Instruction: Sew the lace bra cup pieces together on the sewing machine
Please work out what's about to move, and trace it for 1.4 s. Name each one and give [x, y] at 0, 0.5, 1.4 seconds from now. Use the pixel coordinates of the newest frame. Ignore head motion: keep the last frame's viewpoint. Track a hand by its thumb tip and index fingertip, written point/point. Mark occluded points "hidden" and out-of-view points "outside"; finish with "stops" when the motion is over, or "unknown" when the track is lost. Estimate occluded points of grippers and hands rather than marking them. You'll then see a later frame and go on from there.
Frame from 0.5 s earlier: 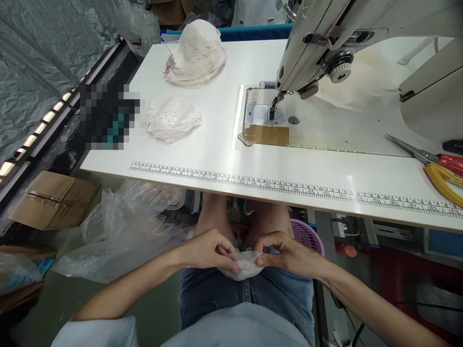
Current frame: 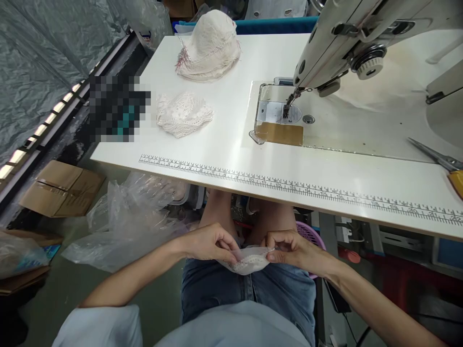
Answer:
left hand: [241, 266]/[244, 262] [245, 279]/[248, 268] [251, 272]/[249, 265]
right hand: [265, 257]/[273, 260] [260, 265]/[268, 267] [255, 266]/[260, 267]

